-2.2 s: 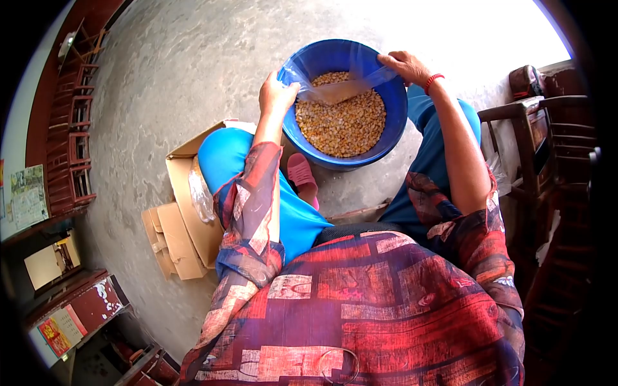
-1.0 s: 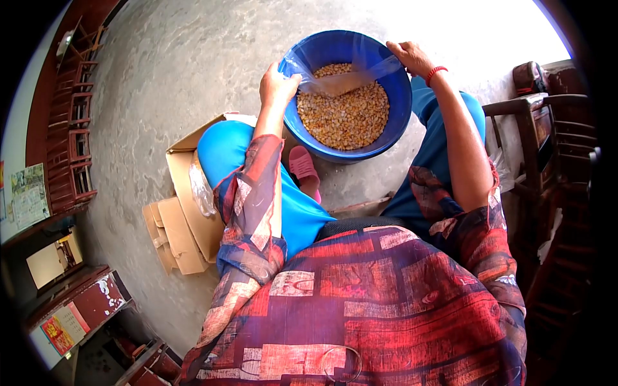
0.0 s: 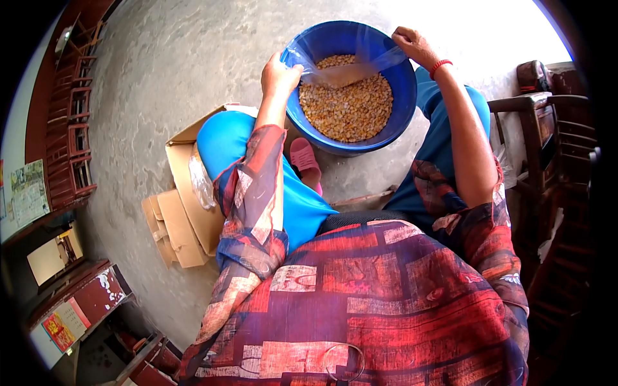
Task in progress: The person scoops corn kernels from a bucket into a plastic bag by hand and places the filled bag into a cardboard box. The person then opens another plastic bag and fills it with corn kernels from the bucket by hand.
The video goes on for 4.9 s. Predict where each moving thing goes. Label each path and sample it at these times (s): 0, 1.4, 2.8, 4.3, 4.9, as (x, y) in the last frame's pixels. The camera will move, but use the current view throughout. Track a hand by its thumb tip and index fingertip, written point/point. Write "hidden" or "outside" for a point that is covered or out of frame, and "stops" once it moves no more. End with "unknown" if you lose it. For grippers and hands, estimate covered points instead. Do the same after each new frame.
clear plastic bag: (343, 69) (344, 69) (341, 70) (330, 74) (336, 74)
handful of corn kernels: hidden hidden (340, 111) (337, 49) (351, 112)
right hand: (393, 35)/(395, 38) (395, 39)/(394, 37) (336, 121)/(344, 124) (332, 52)/(325, 47) (351, 113)/(341, 113)

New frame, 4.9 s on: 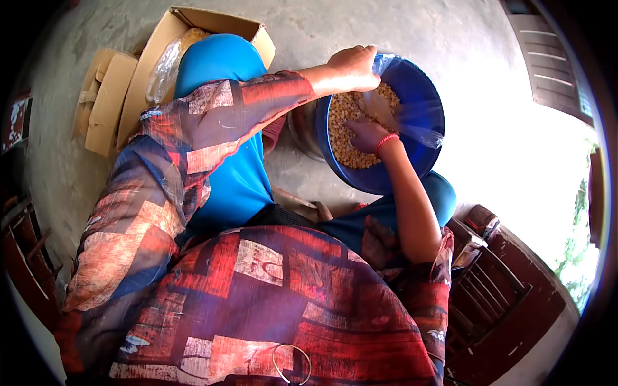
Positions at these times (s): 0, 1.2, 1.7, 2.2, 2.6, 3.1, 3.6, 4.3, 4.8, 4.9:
clear plastic bag: (386, 108) hidden (377, 99) (386, 106) (386, 108) (385, 107) (385, 107) (383, 108) (383, 100) (385, 107)
handful of corn kernels: (355, 135) (406, 95) (383, 111) (364, 124) (352, 132) (344, 151) (353, 152) (406, 96) (375, 120) (369, 124)
right hand: (355, 136)/(346, 127) (408, 87)/(400, 86) (387, 97)/(380, 98) (356, 132)/(349, 116) (353, 137)/(348, 128) (336, 152)/(336, 153) (338, 147)/(340, 151) (408, 84)/(400, 83) (348, 119)/(343, 121) (341, 131)/(336, 126)

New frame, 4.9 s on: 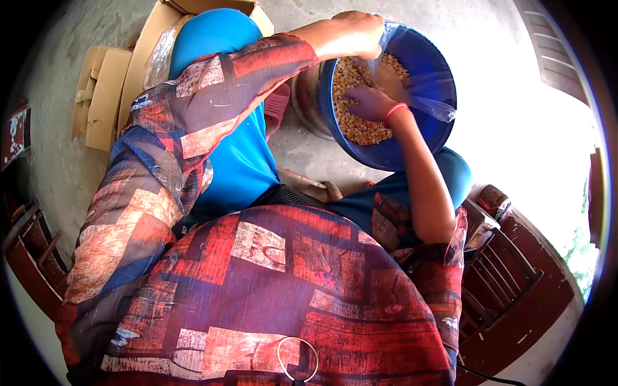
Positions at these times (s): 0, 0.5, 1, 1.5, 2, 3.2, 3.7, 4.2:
clear plastic bag: (392, 78) (393, 79) (382, 63) (390, 79) (387, 68) (386, 69) (389, 79) (386, 74)
handful of corn kernels: (377, 97) (352, 119) (369, 100) (409, 67) hidden (364, 107) (404, 65) hidden
right hand: (348, 106)/(342, 101) (342, 119)/(343, 119) (357, 91)/(357, 103) (408, 56)/(399, 52) (356, 93)/(351, 91) (350, 102)/(355, 113) (403, 56)/(394, 54) (380, 68)/(373, 73)

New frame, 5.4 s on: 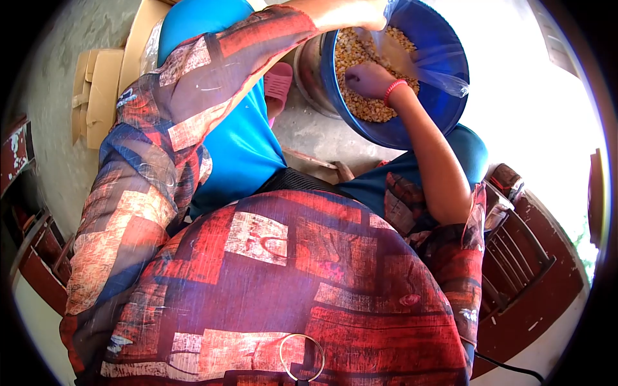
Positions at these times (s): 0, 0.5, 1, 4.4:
handful of corn kernels: (356, 87) (362, 99) (385, 66) (412, 33)
right hand: (348, 88)/(350, 90) (352, 97)/(356, 103) (370, 52)/(372, 64) (413, 22)/(406, 27)

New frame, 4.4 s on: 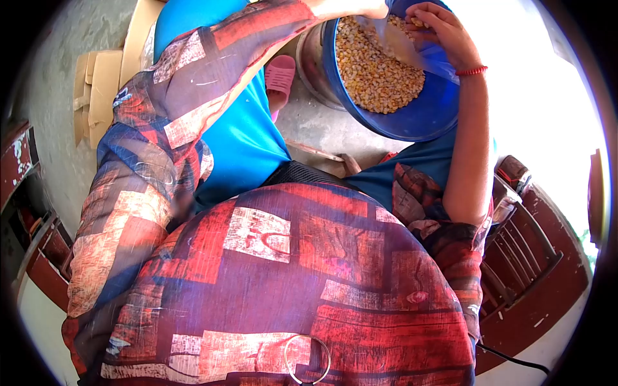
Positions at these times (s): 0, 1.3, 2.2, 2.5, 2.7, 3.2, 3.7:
handful of corn kernels: (416, 22) (368, 99) (397, 41) (416, 22) (417, 28) hidden hidden
right hand: (417, 11)/(409, 16) (357, 98)/(356, 95) (388, 32)/(384, 40) (415, 10)/(408, 12) (415, 15)/(410, 11) (386, 23)/(384, 21) (367, 62)/(365, 58)

